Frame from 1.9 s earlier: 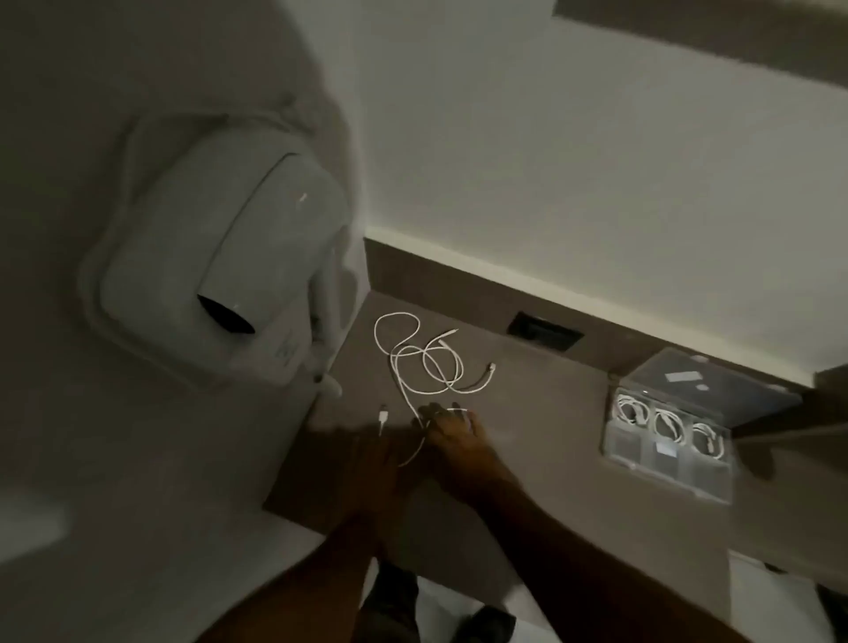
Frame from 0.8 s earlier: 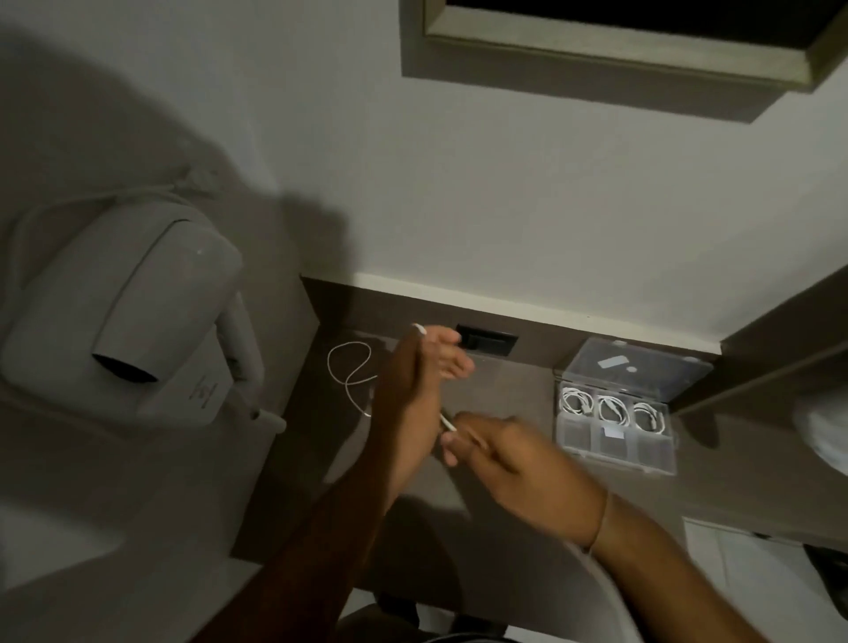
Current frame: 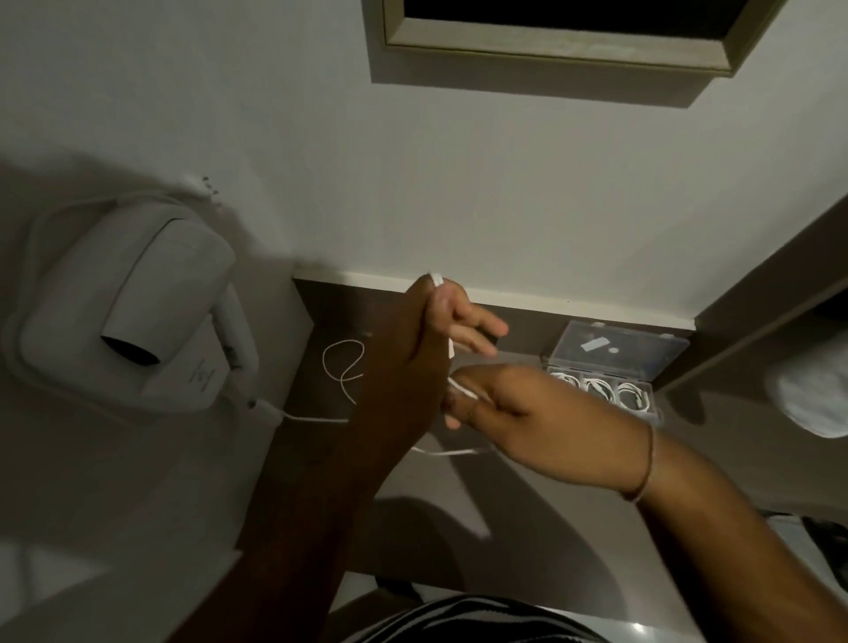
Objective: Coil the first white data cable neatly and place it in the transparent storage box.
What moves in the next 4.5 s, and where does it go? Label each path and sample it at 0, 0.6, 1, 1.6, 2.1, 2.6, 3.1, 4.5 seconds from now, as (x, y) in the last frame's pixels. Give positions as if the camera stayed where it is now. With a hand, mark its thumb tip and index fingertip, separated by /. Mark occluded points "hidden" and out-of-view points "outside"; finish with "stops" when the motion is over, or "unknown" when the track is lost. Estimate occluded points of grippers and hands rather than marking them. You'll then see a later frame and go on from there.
white data cable: (456, 384) (417, 323) (465, 339) (434, 306) (461, 300) (435, 287) (488, 320) (567, 408)
left hand: (435, 292)/(461, 326) (378, 253)/(408, 291) (457, 281)/(475, 325) (417, 252)/(459, 291) (446, 270)/(415, 318) (417, 285)/(408, 319) (453, 287)/(481, 304) (558, 400)/(555, 398)
right hand: (445, 391)/(451, 427) (447, 344)/(455, 403) (469, 325)/(495, 368) (461, 331)/(500, 393) (484, 265)/(473, 314) (474, 312)/(459, 295) (512, 307)/(509, 281) (581, 403)/(573, 397)

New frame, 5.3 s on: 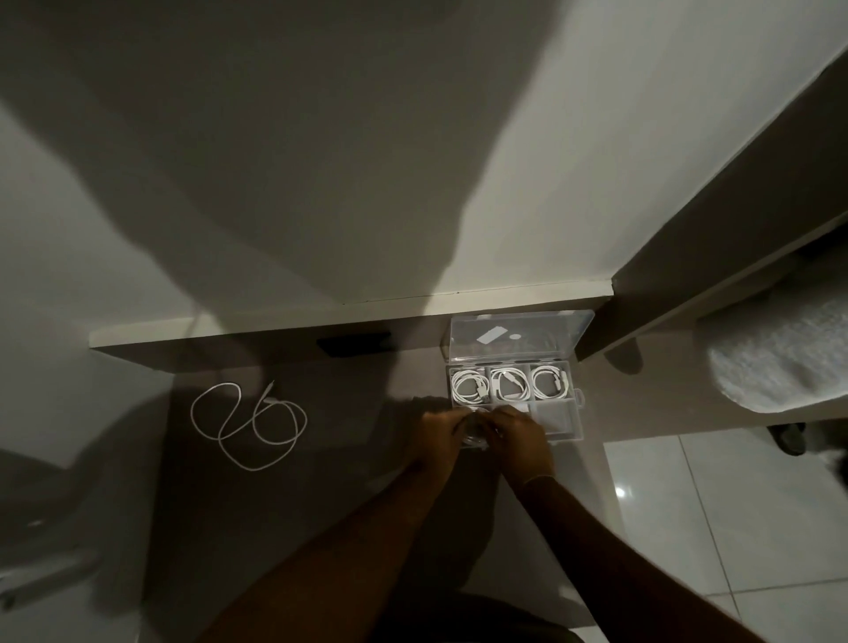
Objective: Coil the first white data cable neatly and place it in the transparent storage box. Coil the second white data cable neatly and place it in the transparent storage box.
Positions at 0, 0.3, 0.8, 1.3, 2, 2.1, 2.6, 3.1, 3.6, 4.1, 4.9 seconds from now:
white data cable: (472, 430) (474, 427) (473, 411) (485, 421) (485, 424) (487, 421) (470, 422) stops
white data cable: (250, 426) (250, 426) (250, 426) (250, 426) (250, 426) (250, 426) (250, 426) (250, 426) (320, 438) (346, 432) (401, 425)
left hand: (469, 420)/(471, 416) (471, 420)/(473, 419) (476, 427)/(477, 419) (481, 430)/(488, 410) (489, 421)/(480, 420) (490, 423)/(478, 420) (445, 431)/(448, 422) (280, 477)/(274, 454) (253, 482)/(260, 468) (216, 519)/(235, 528) (255, 489)/(293, 497)
right hand: (485, 425)/(478, 419) (484, 445)/(476, 433) (477, 435)/(470, 421) (495, 418)/(501, 423) (485, 407)/(495, 400) (484, 404)/(494, 399) (497, 408)/(507, 419) (444, 437)/(445, 446) (248, 496)/(241, 472) (330, 440)/(332, 474) (240, 496)/(280, 498)

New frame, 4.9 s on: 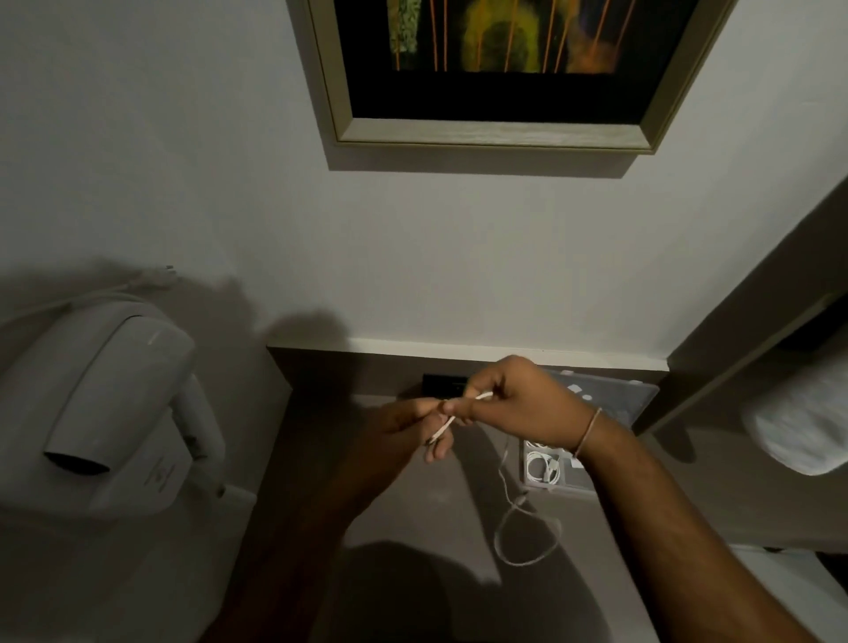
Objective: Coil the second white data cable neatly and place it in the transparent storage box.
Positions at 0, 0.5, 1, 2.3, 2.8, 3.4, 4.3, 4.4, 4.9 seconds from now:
white data cable: (493, 444) (428, 393) (416, 384) (433, 362) (433, 354) (449, 399) (535, 453) (556, 457) (589, 462)
left hand: (446, 410)/(461, 429) (427, 354)/(442, 349) (409, 365)/(427, 399) (426, 324)/(435, 363) (426, 327)/(460, 341) (450, 371)/(449, 404) (535, 446)/(545, 427) (557, 453)/(562, 437) (565, 448)/(569, 438)
right hand: (445, 406)/(460, 420) (435, 389)/(448, 440) (432, 337)/(441, 372) (446, 314)/(460, 351) (448, 385)/(437, 393) (461, 382)/(465, 371) (550, 440)/(550, 424) (569, 444)/(567, 428) (603, 459)/(599, 452)

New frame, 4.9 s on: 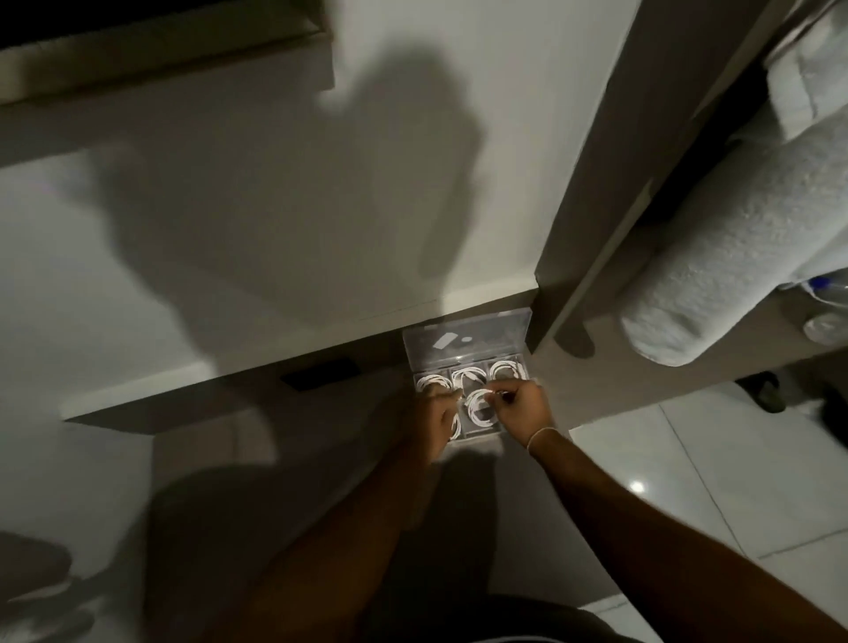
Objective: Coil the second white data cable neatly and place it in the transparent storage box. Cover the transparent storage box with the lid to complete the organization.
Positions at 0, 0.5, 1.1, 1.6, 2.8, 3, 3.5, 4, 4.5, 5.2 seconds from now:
white data cable: (482, 407) (478, 419) (478, 425) stops
transparent storage box lid: (468, 338) (468, 338) (468, 338) (468, 338) (467, 350) (471, 355) (472, 408) stops
left hand: (450, 406)/(455, 392) (471, 401)/(467, 403) (475, 424)/(465, 421) (471, 459)/(461, 426) (437, 385)/(427, 342) (446, 384)/(442, 369) (462, 459)/(461, 438) (460, 453)/(462, 437) (462, 452)/(463, 443) (453, 460)/(458, 434)
right hand: (493, 401)/(488, 394) (480, 403)/(483, 403) (487, 433)/(498, 432) (497, 435)/(495, 422) (486, 422)/(491, 412) (494, 415)/(496, 421) (533, 427)/(536, 410) (522, 448)/(517, 418) (519, 445)/(510, 412) (533, 455)/(525, 426)

